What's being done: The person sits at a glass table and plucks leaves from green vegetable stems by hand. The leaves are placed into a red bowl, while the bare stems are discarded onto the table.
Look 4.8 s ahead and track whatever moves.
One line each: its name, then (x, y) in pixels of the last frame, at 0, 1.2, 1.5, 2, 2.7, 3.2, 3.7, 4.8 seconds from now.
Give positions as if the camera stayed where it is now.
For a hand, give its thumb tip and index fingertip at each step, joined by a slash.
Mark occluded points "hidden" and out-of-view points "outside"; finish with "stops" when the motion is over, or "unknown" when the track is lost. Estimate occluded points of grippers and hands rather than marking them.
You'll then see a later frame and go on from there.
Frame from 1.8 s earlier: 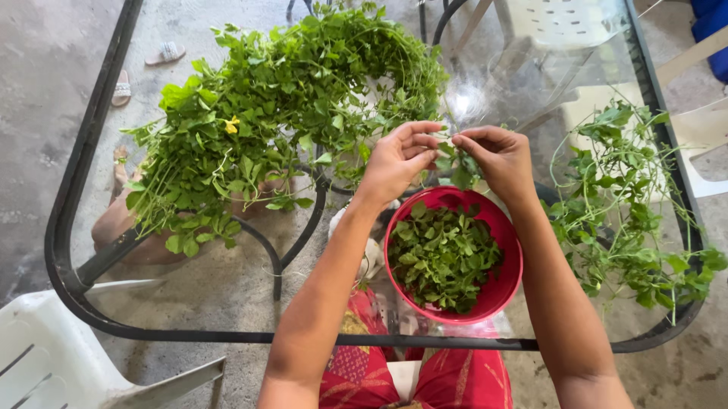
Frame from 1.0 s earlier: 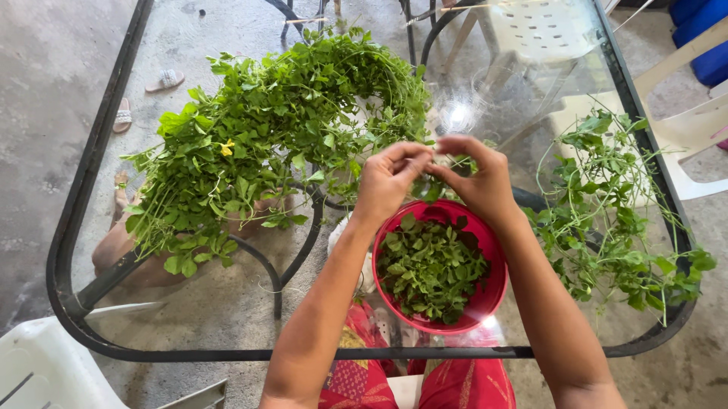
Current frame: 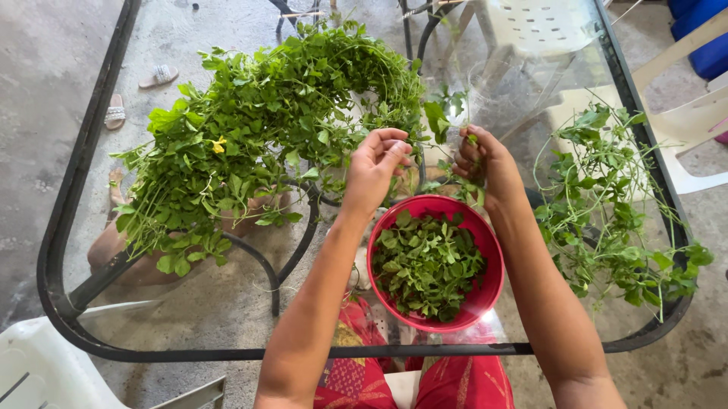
leafy green stem: (438, 142) (433, 145) (429, 145) (419, 160) (422, 148) (444, 142) (434, 159) (426, 147)
left hand: (400, 145)/(403, 137) (410, 153)/(424, 133) (428, 155)/(426, 147) (402, 153)/(405, 135) (398, 146)/(398, 122) (403, 148)/(406, 136) (436, 177)/(437, 154) (422, 164)/(417, 147)
right hand: (473, 127)/(467, 137) (457, 137)/(456, 153) (467, 131)/(448, 119) (435, 158)/(429, 142) (445, 160)/(439, 154) (475, 131)/(468, 126) (452, 144)/(447, 148) (445, 149)/(451, 137)

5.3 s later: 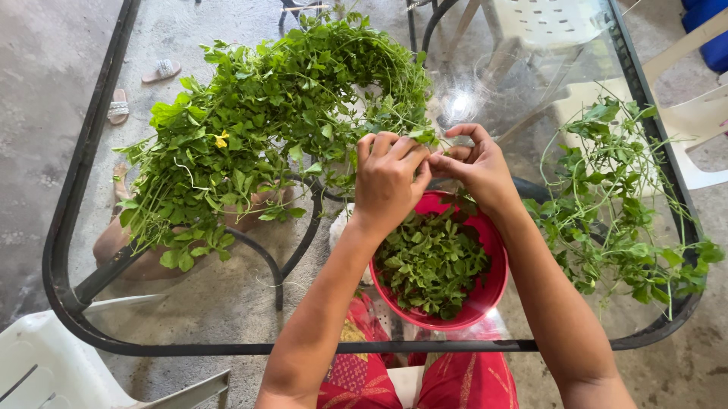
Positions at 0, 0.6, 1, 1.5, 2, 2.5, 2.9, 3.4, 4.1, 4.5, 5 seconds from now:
leafy green stem: (428, 140) (445, 149) (449, 144) (453, 149) (467, 133) (465, 127) (462, 120) (459, 118) (454, 119) (464, 135) (457, 131)
left hand: (427, 161)/(425, 154) (416, 144)/(432, 153) (456, 139)/(453, 140) (455, 134)/(446, 142) (442, 110)/(451, 126) (465, 125)/(462, 124) (462, 143)/(458, 137) (458, 139)/(456, 136) (454, 140)/(445, 139) (412, 129)/(422, 132) (450, 142)/(444, 143)
right hand: (438, 156)/(449, 134) (512, 111)/(494, 102) (476, 131)/(473, 108) (468, 141)/(459, 149) (480, 139)/(470, 142) (476, 131)/(468, 135) (477, 128)/(470, 133) (471, 135)/(469, 129) (462, 138)/(459, 132) (501, 116)/(489, 111) (478, 129)/(471, 122)

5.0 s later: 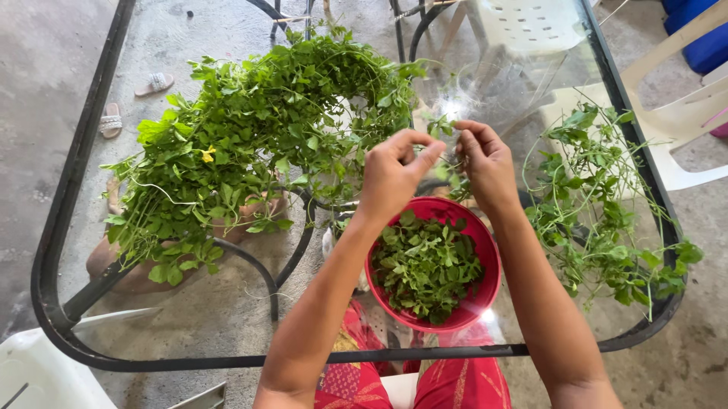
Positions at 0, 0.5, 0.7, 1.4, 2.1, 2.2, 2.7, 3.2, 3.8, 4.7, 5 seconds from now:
leafy green stem: (444, 139) (436, 137) (435, 137) (444, 144) (457, 130) (457, 129) (451, 136) (438, 145) (433, 138) (427, 135) (424, 136)
left hand: (436, 150)/(431, 151) (441, 170)/(441, 163) (442, 170)/(441, 163) (422, 149)/(427, 148) (439, 161)/(437, 143) (439, 157)/(436, 144) (431, 160)/(429, 153) (417, 158)/(413, 156) (405, 137)/(404, 131) (392, 122)/(395, 115) (403, 138)/(398, 122)
right hand: (465, 135)/(458, 128) (453, 138)/(446, 129) (453, 137)/(447, 129) (469, 133)/(459, 136) (493, 123)/(482, 126) (490, 124)/(478, 128) (478, 130)/(461, 138) (452, 201)/(436, 185) (466, 142)/(457, 142) (461, 145)/(451, 148) (453, 148)/(443, 152)

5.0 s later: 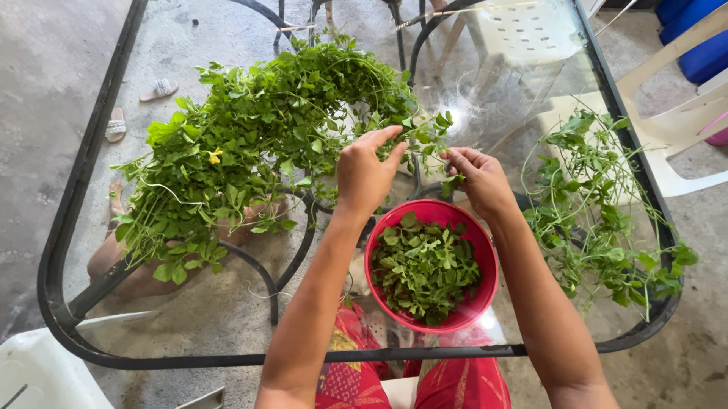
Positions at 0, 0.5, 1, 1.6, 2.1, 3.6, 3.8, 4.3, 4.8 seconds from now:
leafy green stem: (425, 141) (419, 149) (435, 148) (433, 143) (437, 146) (453, 145) (454, 146) (442, 152) (436, 152)
left hand: (405, 143)/(401, 126) (384, 142)/(381, 143) (404, 140)/(412, 141) (426, 151)/(425, 139) (432, 154)/(432, 137) (459, 259)/(463, 249) (449, 258)/(458, 259) (441, 172)/(445, 164) (431, 150)/(439, 152)
right hand: (453, 153)/(443, 157) (450, 156)/(442, 159) (464, 150)/(454, 154) (443, 160)/(432, 168) (451, 157)/(444, 167) (479, 140)/(468, 142) (478, 140)/(467, 143) (454, 156)/(444, 159) (449, 155)/(439, 159)

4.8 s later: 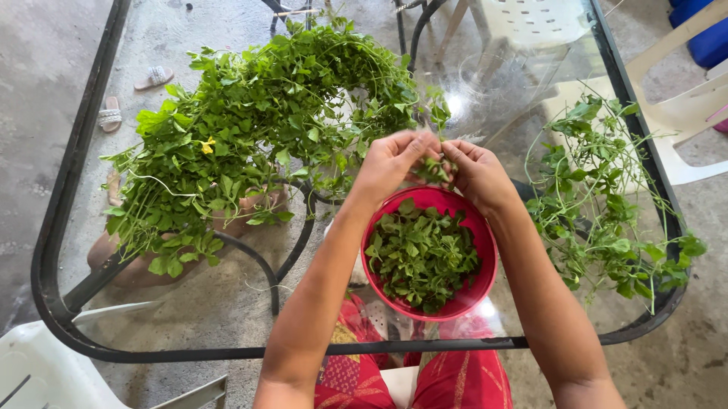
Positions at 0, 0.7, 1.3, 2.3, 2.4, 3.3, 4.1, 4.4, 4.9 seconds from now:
leafy green stem: (436, 142) (433, 133) (432, 133) (428, 134) (430, 136) (432, 113) (668, 149) hidden hidden
left hand: (430, 139)/(438, 142) (433, 159)/(432, 153) (430, 157)/(434, 145) (420, 151)/(415, 150) (425, 160)/(425, 158) (396, 143)/(396, 135) (555, 169)/(558, 143) (571, 199)/(578, 184) (568, 216)/(572, 194)
right hand: (449, 145)/(438, 149) (450, 153)/(449, 139) (444, 155)/(447, 134) (442, 157)/(446, 135) (455, 152)/(458, 130) (421, 92)/(419, 62) (675, 149)/(669, 150) (612, 188)/(626, 177) (618, 181)/(637, 171)

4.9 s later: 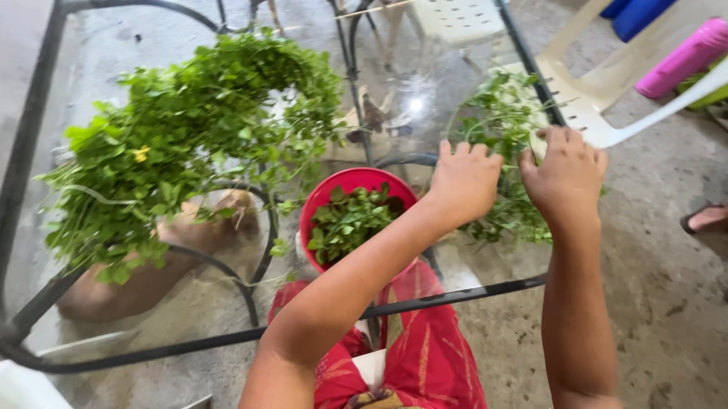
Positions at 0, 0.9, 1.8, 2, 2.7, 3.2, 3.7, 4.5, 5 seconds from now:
leafy green stem: hidden hidden hidden hidden (290, 156) (342, 120) (333, 108) (346, 109) (333, 129)
left hand: (488, 186)/(490, 167) (414, 202)/(420, 195) (477, 197)/(475, 193) (418, 190)/(409, 181) (288, 169)/(284, 164) (269, 151)/(248, 128) (183, 116)/(167, 117) (328, 113)/(336, 106) (315, 127)/(310, 106)
right hand: (527, 150)/(543, 139) (442, 181)/(443, 172) (481, 216)/(487, 200) (447, 179)/(442, 172) (311, 161)/(298, 144) (406, 95)/(404, 89) (469, 89)/(458, 93) (364, 104)/(368, 91) (367, 126)/(364, 124)

